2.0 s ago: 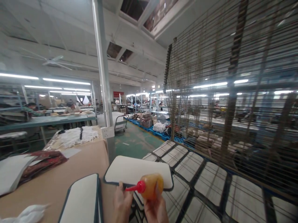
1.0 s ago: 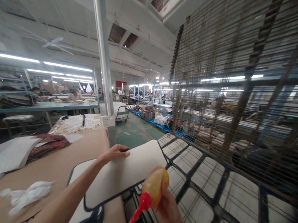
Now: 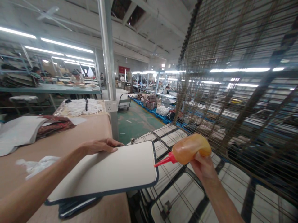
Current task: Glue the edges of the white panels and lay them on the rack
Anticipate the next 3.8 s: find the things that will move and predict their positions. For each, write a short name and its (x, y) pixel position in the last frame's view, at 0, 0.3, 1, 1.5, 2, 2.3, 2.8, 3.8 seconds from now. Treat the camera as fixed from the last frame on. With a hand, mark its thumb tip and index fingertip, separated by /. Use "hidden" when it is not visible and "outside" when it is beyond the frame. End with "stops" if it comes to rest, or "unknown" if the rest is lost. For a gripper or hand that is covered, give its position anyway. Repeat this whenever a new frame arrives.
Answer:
amber glue bottle with red nozzle: (189, 149) (190, 153) (194, 155) (194, 153) (189, 154) (185, 155) (179, 157) (173, 164)
white panel with dark blue trim: (108, 172) (106, 172) (112, 172) (118, 172) (119, 173) (120, 174) (121, 174) (125, 164)
left hand: (118, 151)/(127, 151) (116, 151)/(121, 154) (117, 153)/(126, 150) (120, 155)/(128, 151) (120, 155)/(127, 151) (120, 154)/(127, 151) (123, 151)/(128, 149) (126, 145)/(128, 145)
right hand: (195, 151)/(193, 140) (196, 155)/(196, 146) (198, 156)/(204, 148) (197, 154)/(204, 147) (193, 156)/(198, 147) (188, 157)/(194, 148) (183, 159)/(188, 149) (176, 166)/(182, 155)

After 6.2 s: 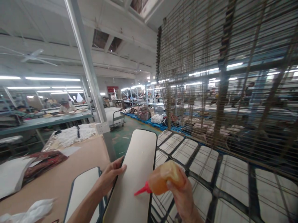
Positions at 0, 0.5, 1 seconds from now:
amber glue bottle with red nozzle: (164, 178) (175, 180) (186, 182)
white panel with dark blue trim: (134, 175) (140, 177) (150, 183)
left hand: (130, 168)/(133, 155) (133, 171)/(137, 157) (145, 175)/(146, 159)

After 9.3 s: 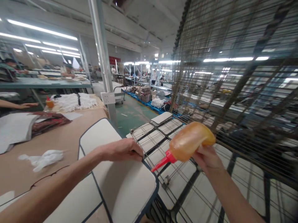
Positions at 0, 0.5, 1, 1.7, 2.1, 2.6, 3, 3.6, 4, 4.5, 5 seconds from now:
amber glue bottle with red nozzle: (189, 142) (200, 148) (202, 150) (203, 151) (204, 150) (199, 148) (195, 151) (193, 158) (195, 159) (199, 158) (200, 155)
white panel with dark blue trim: hidden (132, 182) (133, 184) (127, 182) (117, 179) (104, 185) (97, 185) (92, 186) (94, 184) (101, 182) (111, 178)
right hand: (197, 145)/(197, 136) (210, 151)/(205, 139) (210, 152)/(201, 131) (210, 151)/(199, 130) (212, 153)/(206, 133) (204, 152)/(205, 135) (200, 155)/(201, 137) (199, 163)/(198, 141) (200, 165)/(202, 144) (204, 162)/(207, 146) (202, 159)/(212, 145)

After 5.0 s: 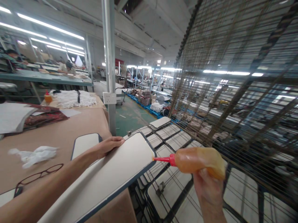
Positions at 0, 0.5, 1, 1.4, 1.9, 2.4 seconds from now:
amber glue bottle with red nozzle: (198, 161) (193, 157) (187, 157) (182, 157) (181, 159) (182, 160)
white panel with dark blue trim: (106, 180) (111, 178) (111, 180) (113, 181) (119, 177) (121, 173)
left hand: (127, 143)/(122, 147) (127, 145)/(122, 148) (128, 145)/(122, 148) (130, 142)/(125, 145) (133, 137)/(129, 140) (136, 133)/(133, 136)
right hand: (200, 165)/(209, 152) (196, 160)/(203, 149) (190, 159)/(197, 148) (186, 159)/(190, 147) (185, 160)/(189, 149) (186, 162)/(191, 150)

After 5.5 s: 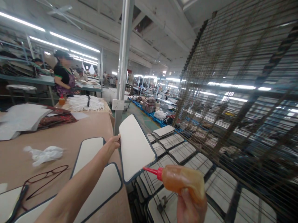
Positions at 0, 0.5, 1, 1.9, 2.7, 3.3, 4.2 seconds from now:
amber glue bottle with red nozzle: (181, 181) (176, 173) (164, 162) (160, 169) (197, 151) (200, 158) (200, 167)
white panel with dark blue trim: (135, 147) (141, 144) (149, 141) hidden (118, 165) (120, 169) (116, 164)
right hand: (182, 187)/(191, 178) (185, 174)/(178, 168) (173, 162)/(167, 157) (172, 170)/(164, 164) (202, 154)/(204, 147) (206, 162)/(206, 147) (204, 171)/(204, 153)

